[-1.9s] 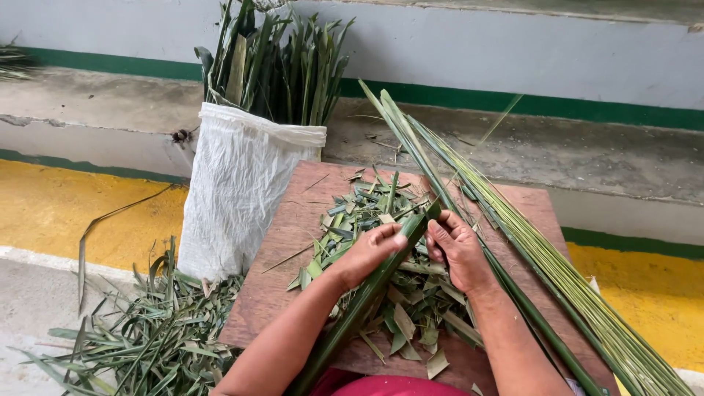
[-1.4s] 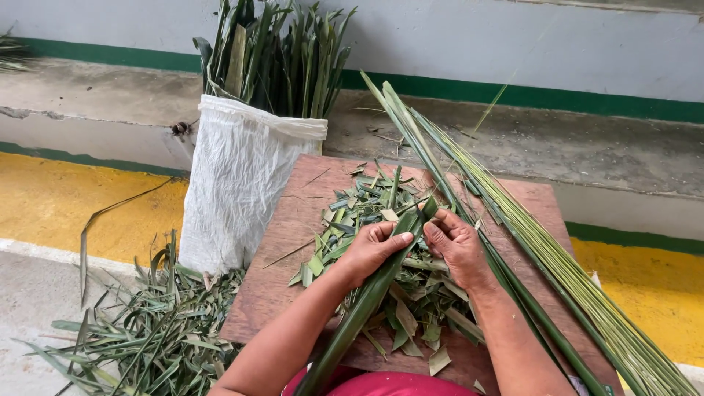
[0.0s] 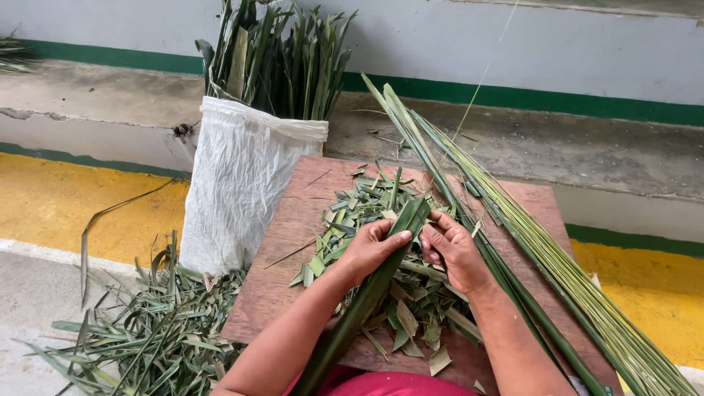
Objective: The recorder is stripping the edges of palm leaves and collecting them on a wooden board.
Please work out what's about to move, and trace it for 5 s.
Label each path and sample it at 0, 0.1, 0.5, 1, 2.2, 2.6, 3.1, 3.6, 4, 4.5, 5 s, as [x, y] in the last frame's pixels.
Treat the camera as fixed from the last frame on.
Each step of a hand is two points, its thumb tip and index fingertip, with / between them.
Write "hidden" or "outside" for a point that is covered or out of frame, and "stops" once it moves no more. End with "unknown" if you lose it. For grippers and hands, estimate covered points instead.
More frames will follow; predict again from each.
long green palm leaf: [370, 293] [369, 291] [370, 294] [365, 299] [368, 296] [368, 295] [358, 296] stops
small dark knife: [439, 259] [437, 257] [446, 234] [456, 207] hidden hidden [465, 217] [448, 224] [435, 231] [474, 221] [438, 232]
left hand: [408, 234]/[411, 236] [407, 232]/[410, 234] [409, 235]/[411, 238] [412, 242]/[412, 238] [411, 236]/[408, 238] [411, 239]/[408, 242] [410, 242]/[404, 251] [399, 232]/[404, 246] [405, 237]/[406, 254] [411, 245]/[411, 262] [406, 238]/[409, 254]
right hand: [428, 228]/[416, 212] [422, 233]/[412, 214] [426, 230]/[418, 215] [452, 211]/[460, 188] [432, 226]/[422, 212] [432, 225]/[425, 206] [451, 210]/[457, 191] [429, 225]/[430, 196] [434, 225]/[426, 210] [474, 207]/[472, 191] [439, 226]/[429, 213]

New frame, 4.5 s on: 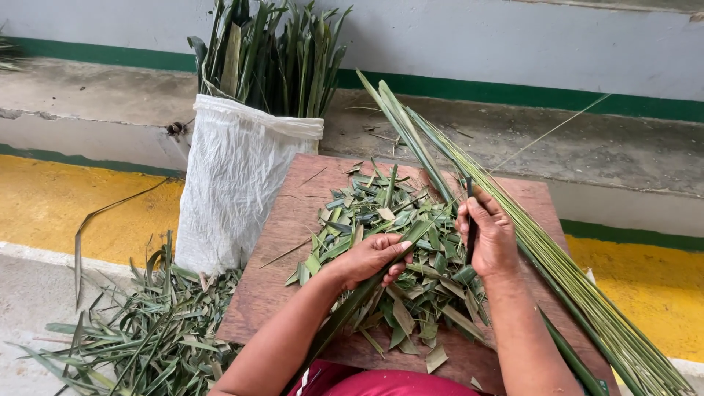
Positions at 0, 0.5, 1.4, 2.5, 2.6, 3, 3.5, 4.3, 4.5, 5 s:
small dark knife: [471, 218] [435, 230] [452, 235] [469, 227] [480, 220] [474, 238] [436, 234] [468, 223] [477, 220] [474, 232]
left hand: [408, 243]/[408, 260] [402, 236]/[406, 253] [406, 240]/[406, 258] [408, 246]/[408, 266] [410, 248]/[409, 267] [403, 240]/[401, 253] [409, 235]/[413, 223] [412, 248]/[407, 248] [419, 259]/[410, 259] [410, 246]/[403, 246]
right hand: [471, 204]/[468, 188] [435, 224]/[426, 210] [445, 223]/[436, 208] [464, 215]/[459, 200] [478, 205]/[474, 194] [469, 206]/[463, 179] [432, 225]/[422, 212] [448, 214]/[441, 203] [476, 202]/[470, 195] [475, 201]/[466, 185]

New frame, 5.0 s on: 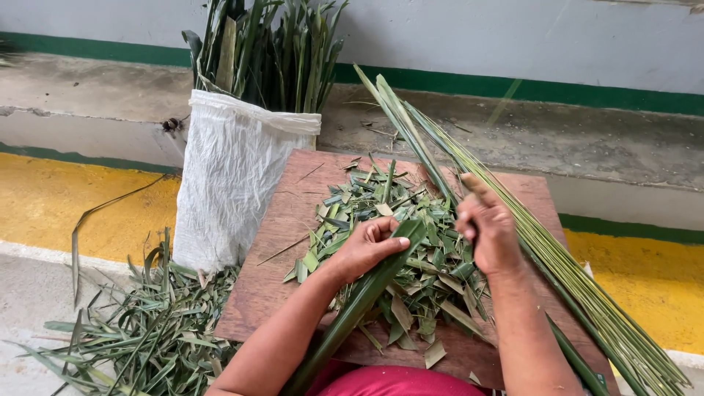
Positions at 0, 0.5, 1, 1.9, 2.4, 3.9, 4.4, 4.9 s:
long green palm leaf: [359, 303] [358, 304] [358, 310] [355, 312] [350, 293] [351, 293] stops
small dark knife: [473, 229] [453, 225] [493, 210] [496, 215] [448, 238] [434, 258] [432, 257] [441, 249]
left hand: [408, 243]/[401, 243] [411, 248]/[399, 249] [414, 253]/[402, 251] [412, 253]/[406, 249] [387, 213]/[389, 214] [390, 215]/[392, 217] [394, 221]/[400, 220] [396, 225]/[397, 229]
right hand: [474, 198]/[464, 181] [445, 213]/[439, 202] [494, 191]/[494, 181] [501, 193]/[502, 183] [442, 207]/[420, 209] [415, 228]/[403, 213] [416, 228]/[404, 210] [412, 226]/[410, 205]

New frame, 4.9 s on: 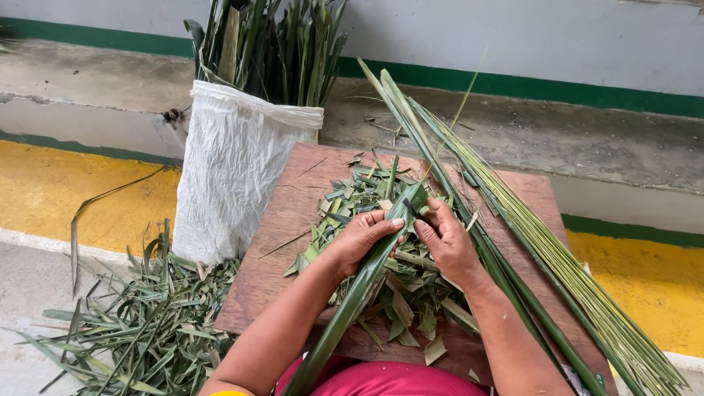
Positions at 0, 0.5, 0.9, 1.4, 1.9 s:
small dark knife: [445, 247] [454, 240] [438, 250] [447, 225] [456, 201]
left hand: [400, 222]/[401, 226] [400, 219]/[402, 220] [401, 223]/[404, 223] [400, 220]/[400, 223] [409, 233]/[408, 235]
right hand: [417, 223]/[415, 201] [443, 206]/[437, 182] [423, 216]/[413, 203] [417, 222]/[409, 208] [447, 202]/[462, 172]

